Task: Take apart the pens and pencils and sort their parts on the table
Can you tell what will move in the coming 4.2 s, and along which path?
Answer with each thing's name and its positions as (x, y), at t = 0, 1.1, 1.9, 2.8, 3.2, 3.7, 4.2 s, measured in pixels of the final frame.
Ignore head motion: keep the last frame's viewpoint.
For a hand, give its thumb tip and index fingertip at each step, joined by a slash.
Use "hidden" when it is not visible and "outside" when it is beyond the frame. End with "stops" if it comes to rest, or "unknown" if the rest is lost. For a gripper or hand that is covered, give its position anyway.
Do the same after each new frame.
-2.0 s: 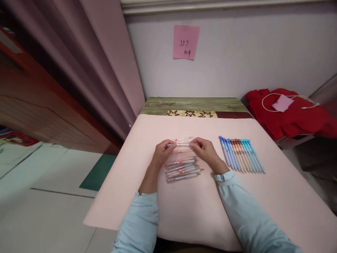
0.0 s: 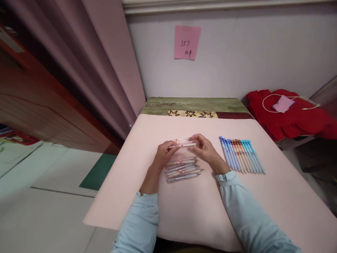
pale pink patterned pen: (181, 160) (181, 160) (181, 160) (183, 146) stops
right hand: (190, 148)/(191, 141) (192, 146)/(193, 151) (192, 158)/(192, 157) (192, 144)/(194, 152) (193, 143)/(193, 146) (194, 142)/(196, 148) (193, 146)/(194, 145)

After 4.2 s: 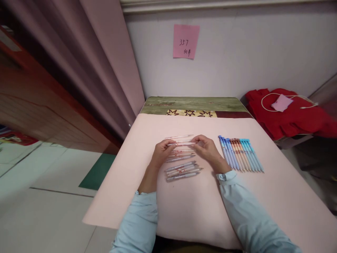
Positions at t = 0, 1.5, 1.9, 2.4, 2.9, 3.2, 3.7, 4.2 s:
pastel patterned pen: (182, 153) (180, 153) (181, 145) stops
left hand: (176, 145)/(177, 144) (173, 143)/(172, 148) (178, 146)/(178, 144) (180, 146)/(176, 145) (174, 143)/(173, 150) stops
right hand: (192, 145)/(193, 144) (189, 153)/(188, 154) (194, 146)/(193, 147) (192, 142)/(194, 151) (191, 145)/(192, 141) (191, 147)/(192, 141) (192, 143)/(193, 147) (192, 144)/(193, 145)

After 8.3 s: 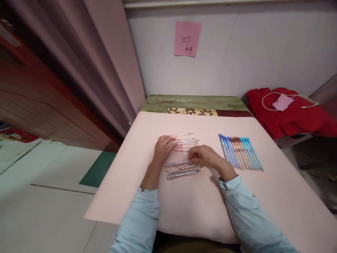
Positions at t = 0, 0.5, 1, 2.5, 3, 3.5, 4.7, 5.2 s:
pale blue patterned pen: (180, 163) (181, 141) (184, 141) (184, 152) (186, 152) (184, 155) hidden hidden
white pen with orange print: (181, 167) (181, 167) (181, 167) (181, 167) (181, 167) (183, 165) (187, 155) (188, 155)
left hand: (176, 144)/(175, 140) (165, 137)/(168, 139) (178, 143)/(177, 141) (176, 153)/(176, 151) (175, 152)/(175, 149) (177, 164)/(177, 166) (180, 157)/(180, 159) (182, 158)/(181, 159)
right hand: (192, 161)/(192, 160) (194, 144)/(192, 143) (195, 139)/(197, 150) (195, 154)/(196, 152) (198, 152)/(198, 149) (193, 163)/(193, 163) (197, 158)/(197, 151) (200, 155)/(198, 159)

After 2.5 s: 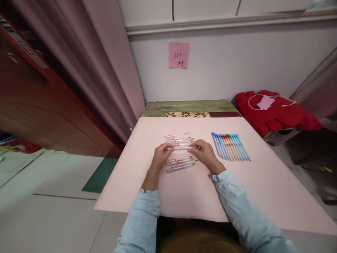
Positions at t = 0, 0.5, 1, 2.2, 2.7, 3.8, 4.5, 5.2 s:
white pen with orange print: (180, 160) (180, 160) (181, 160) (184, 151) (184, 151) (183, 149) (183, 151) hidden
peach patterned pen: (182, 163) (182, 163) (182, 163) (182, 163) (182, 163) (182, 163) (182, 162) (184, 154)
left hand: (174, 149)/(174, 148) (173, 149)/(173, 147) (175, 159)/(175, 161) (177, 152)/(178, 154) (179, 152)/(178, 154) (174, 150)/(174, 147) (171, 151)/(172, 152) (180, 156)/(178, 154)
right hand: (190, 150)/(192, 148) (193, 148)/(193, 146) (189, 158)/(189, 158) (192, 152)/(191, 147) (194, 149)/(193, 154) (195, 151)/(194, 148) (190, 158)/(190, 158) (192, 152)/(193, 159)

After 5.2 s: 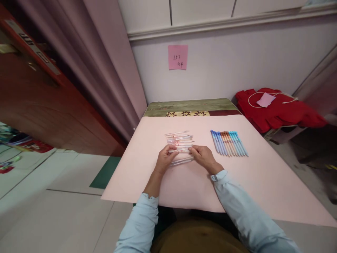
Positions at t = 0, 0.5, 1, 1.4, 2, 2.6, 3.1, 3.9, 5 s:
light blue-grey pen: (182, 160) (182, 160) (182, 160) (182, 160) (182, 160) (182, 160) (178, 161) (181, 150) (181, 149)
left hand: (178, 152)/(176, 150) (176, 149)/(175, 152) (176, 149)/(175, 152) (175, 149)/(175, 151) (172, 147)/(172, 147) (170, 146)/(168, 142) (169, 148)/(170, 148) (174, 149)/(175, 153) (171, 146)/(169, 155)
right hand: (189, 148)/(191, 155) (189, 148)/(190, 150) (191, 148)/(191, 148) (191, 148)/(191, 144) (193, 147)/(192, 145) (191, 147)/(192, 145) (187, 160)/(188, 159) (188, 152)/(190, 149) (190, 149)/(191, 145)

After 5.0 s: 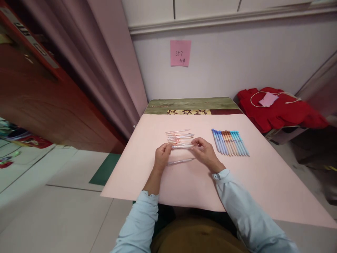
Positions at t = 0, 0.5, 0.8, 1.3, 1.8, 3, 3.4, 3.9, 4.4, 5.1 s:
pale lavender pen: (181, 162) (181, 162) (181, 162) (181, 162) (180, 152) (182, 146) stops
left hand: (171, 144)/(169, 153) (171, 145)/(172, 148) stops
right hand: (191, 147)/(192, 143) (190, 150)/(192, 150) (191, 151)/(193, 150) (191, 151)/(192, 150) (189, 153)/(189, 152) (189, 150)/(191, 144) (190, 149)/(191, 146) (191, 147)/(192, 151) (190, 148)/(190, 147) (190, 149)/(192, 141)

